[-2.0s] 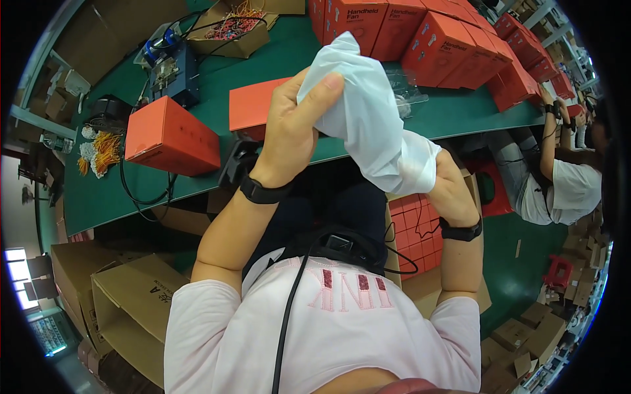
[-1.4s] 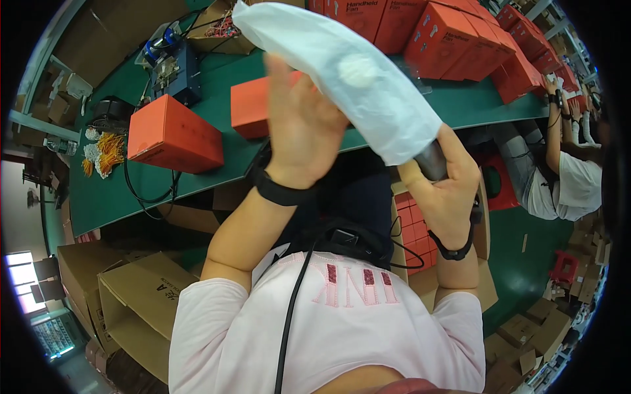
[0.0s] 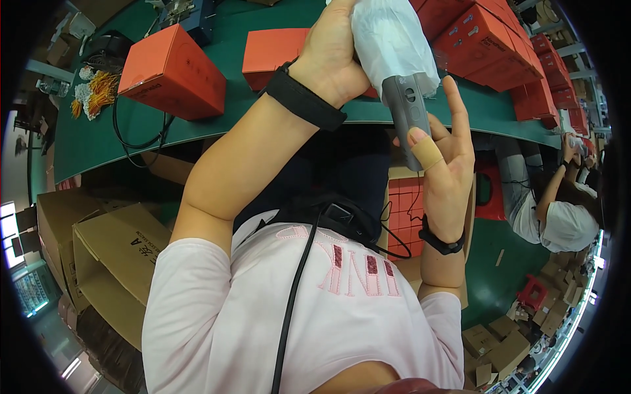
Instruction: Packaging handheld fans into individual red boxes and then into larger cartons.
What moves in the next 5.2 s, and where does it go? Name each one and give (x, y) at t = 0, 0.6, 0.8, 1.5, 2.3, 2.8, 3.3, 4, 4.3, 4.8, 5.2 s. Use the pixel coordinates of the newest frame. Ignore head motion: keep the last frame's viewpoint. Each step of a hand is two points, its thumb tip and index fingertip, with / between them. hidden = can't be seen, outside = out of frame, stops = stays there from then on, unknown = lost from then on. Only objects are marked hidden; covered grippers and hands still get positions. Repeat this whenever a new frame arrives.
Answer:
gray handheld fan in white bag: (399, 74) (404, 74) (407, 79) (392, 110) (391, 106) (458, 88) (487, 154) (494, 170) (534, 158) (528, 124) (535, 131)
left hand: outside outside outside outside/(422, 25) (383, 2)/(409, 26) (465, 123)/(463, 129) (499, 148)/(500, 149) (475, 189)/(472, 189) (462, 226)/(477, 207) (336, 139)/(349, 126) (348, 193)/(375, 153)
right hand: (412, 131)/(441, 83) (399, 144)/(438, 87) (397, 147)/(440, 91) (357, 193)/(415, 116) (377, 179)/(421, 113) (489, 147)/(475, 109) (513, 205)/(522, 188) (516, 196)/(497, 173) (531, 157)/(531, 154) (517, 116)/(530, 115) (550, 119)/(566, 126)

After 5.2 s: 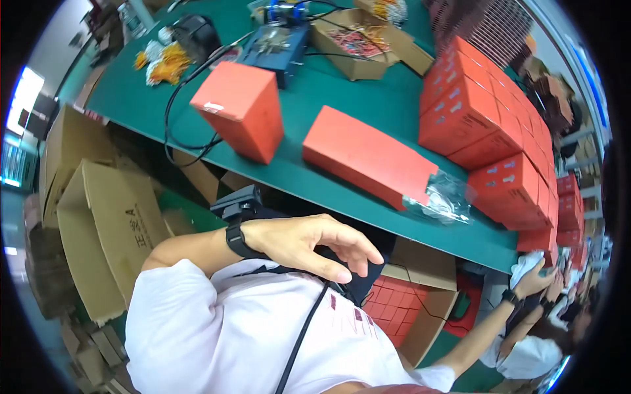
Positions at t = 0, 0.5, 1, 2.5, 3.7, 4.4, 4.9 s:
red handheld fan box: (367, 158) (367, 158) (367, 146) (338, 82) stops
red handheld fan box: (241, 110) (241, 110) (241, 110) (418, 190) (397, 167) (415, 195) (412, 175)
left hand: (345, 285)/(378, 261) (316, 215)/(305, 136) (328, 184)/(301, 120) (357, 245)/(373, 229) (398, 203)/(429, 122) (393, 232)/(441, 161) (386, 194)/(426, 171)
right hand: (546, 258)/(558, 266) (471, 201)/(471, 203) (443, 180)/(423, 172) (404, 213)/(467, 184) (426, 190)/(443, 174) (442, 200)/(461, 214) (457, 212)/(447, 193)

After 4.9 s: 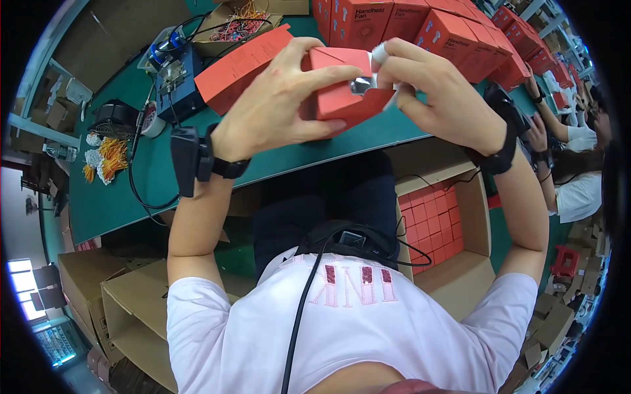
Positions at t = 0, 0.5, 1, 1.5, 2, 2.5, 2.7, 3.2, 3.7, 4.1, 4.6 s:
red handheld fan box: (345, 91) (338, 97) (367, 113) (323, 101) (290, 114) (290, 110) (288, 112) (291, 108) (292, 109) (248, 124) (248, 124)
gray handheld fan in white bag: hidden (327, 98) (342, 100) (353, 102) (360, 103) (361, 93) (366, 96) (360, 90) (421, 54) (378, 92) (352, 92)
clear plastic tray: hidden (338, 110) (355, 108) (365, 107) (372, 106) (391, 89) stops
left hand: (336, 121)/(351, 78) (325, 134)/(311, 80) (410, 146)/(423, 108) (358, 124)/(380, 84) (342, 128)/(333, 93) (347, 123)/(337, 91) (349, 125)/(338, 93) (350, 122)/(337, 91) (350, 128)/(349, 88) (339, 73)/(335, 61) (271, 82)/(297, 74)
right hand: (407, 91)/(384, 82) (378, 114)/(375, 90) (414, 104)/(409, 98) (369, 93)/(363, 89) (398, 95)/(404, 91) (376, 75)/(383, 71) (369, 79)/(385, 60) (372, 55)/(382, 61) (480, 50)/(466, 54) (517, 101)/(504, 91) (496, 123)/(491, 113)

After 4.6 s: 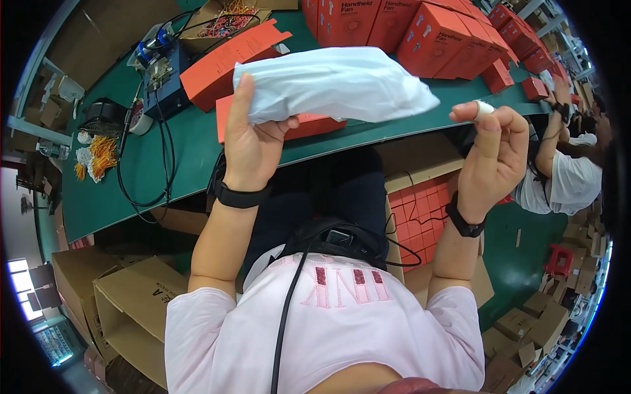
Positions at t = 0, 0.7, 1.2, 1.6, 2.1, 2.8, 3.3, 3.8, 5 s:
gray handheld fan in white bag: (333, 86) (348, 108) (340, 106) (340, 91) (330, 114) (329, 118) (343, 112) (366, 92) (453, 107)
left hand: (248, 79)/(276, 69) (262, 96)/(272, 75) (271, 86)/(297, 59) (199, 75)/(236, 52) (265, 61)/(300, 50) (269, 49)/(309, 43) (276, 49)/(321, 46) (382, 96)/(397, 96) (453, 151)/(442, 115)
right hand: (486, 117)/(480, 106) (475, 103)/(455, 80) (384, 125)/(373, 107) (400, 141)/(408, 96) (362, 151)/(352, 128) (373, 156)/(355, 119) (381, 147)/(373, 95) (417, 112)/(387, 106) (422, 163)/(443, 123)

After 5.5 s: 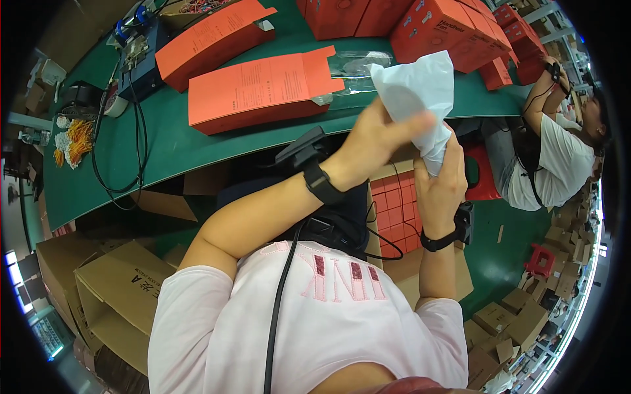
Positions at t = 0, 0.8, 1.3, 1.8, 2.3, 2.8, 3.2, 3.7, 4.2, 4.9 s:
red handheld fan box: (261, 92) (261, 92) (261, 92) (256, 80) (258, 89) (256, 91) (257, 91) (256, 91) (256, 90) (302, 86)
gray handheld fan in white bag: (422, 106) (411, 116) (439, 84) (360, 79) (360, 77) (364, 77) (361, 77) (361, 78) (350, 75) (309, 49)
clear plastic tray: (357, 77) (357, 77) (357, 77) (357, 77) (357, 77) (369, 80) (366, 79) (364, 79) (357, 77) hidden
left hand: (430, 119)/(428, 102) (416, 113)/(399, 84) (338, 100)/(341, 26) (312, 93)/(333, 34) (333, 95)/(338, 79) (338, 93)/(338, 70) (341, 94)/(342, 66) (342, 94)/(341, 65) (342, 92)/(337, 49) (250, 27)/outside
right hand: (420, 153)/(445, 122) (398, 152)/(442, 129) (469, 125)/(467, 105) (408, 85)/(377, 63) (381, 67)/(380, 63) (399, 66)/(391, 64) (393, 73)/(394, 75) (384, 74)/(381, 76) (376, 73)/(363, 71) (349, 51)/(358, 52)

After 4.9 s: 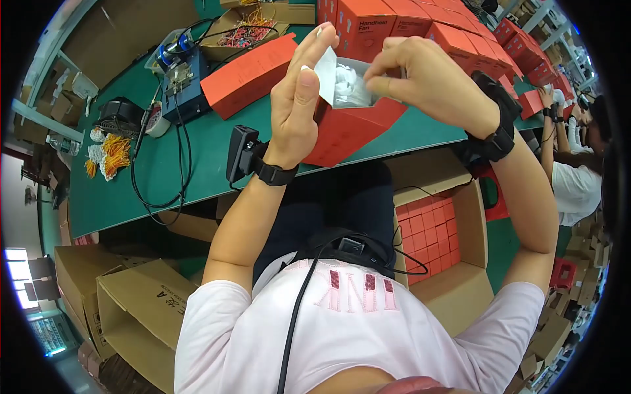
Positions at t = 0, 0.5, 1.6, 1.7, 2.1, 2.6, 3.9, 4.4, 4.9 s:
red handheld fan box: (350, 116) (310, 113) (313, 104) (309, 99) (306, 99) (305, 100) hidden hidden hidden
gray handheld fan in white bag: (348, 87) (312, 88) hidden hidden hidden hidden hidden hidden hidden
left hand: (307, 67)/(330, 33) (308, 89)/(277, 27) (317, 105)/(317, 78) (329, 121)/(319, 79) (338, 134)/(299, 68) (336, 135)/(297, 71) (333, 166)/(347, 161) (316, 208)/(317, 187) (276, 181)/(271, 171)
right hand: (378, 88)/(384, 88) (358, 129)/(363, 106) (331, 102)/(344, 63) (333, 89)/(341, 60) (319, 99)/(318, 70) (320, 113)/(317, 72) (404, 96)/(456, 73) (414, 300)/(436, 294) (410, 262)/(430, 263)

